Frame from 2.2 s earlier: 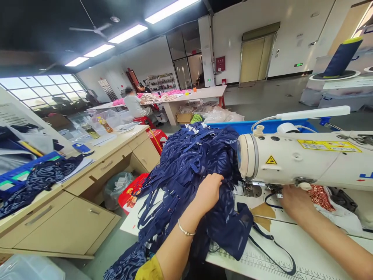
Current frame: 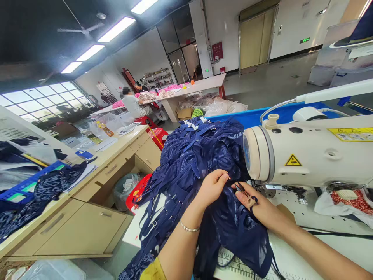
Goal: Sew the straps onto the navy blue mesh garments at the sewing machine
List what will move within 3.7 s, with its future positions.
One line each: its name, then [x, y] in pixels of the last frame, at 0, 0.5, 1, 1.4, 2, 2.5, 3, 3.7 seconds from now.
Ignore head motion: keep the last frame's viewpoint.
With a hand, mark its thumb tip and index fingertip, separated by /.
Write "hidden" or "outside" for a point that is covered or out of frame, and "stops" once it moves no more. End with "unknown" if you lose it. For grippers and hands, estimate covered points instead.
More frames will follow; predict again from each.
left hand: [227, 175]/[229, 179] [231, 177]/[230, 183] [231, 178]/[230, 185] [230, 177]/[230, 184] [231, 178]/[230, 187] [231, 183]/[233, 185] stops

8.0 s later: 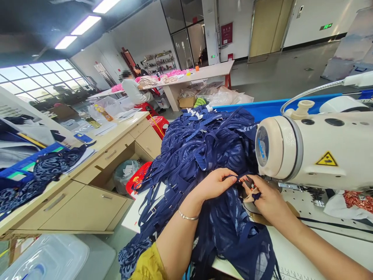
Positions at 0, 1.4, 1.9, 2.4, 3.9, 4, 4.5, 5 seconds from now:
small thread snips: [251, 187] [249, 196] [248, 195] hidden [247, 195] stops
right hand: [250, 187]/[240, 180] [247, 188]/[250, 186] [245, 187]/[246, 186] unknown

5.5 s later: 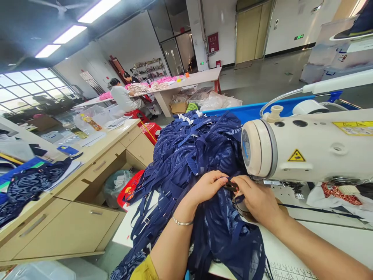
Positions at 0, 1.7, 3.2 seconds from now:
small thread snips: [235, 191] [258, 208] [249, 201]
left hand: [228, 179]/[231, 183] [234, 198]/[233, 201] [238, 201]/[236, 202]
right hand: [244, 188]/[232, 184] [236, 194]/[246, 211] [250, 193]/[237, 187]

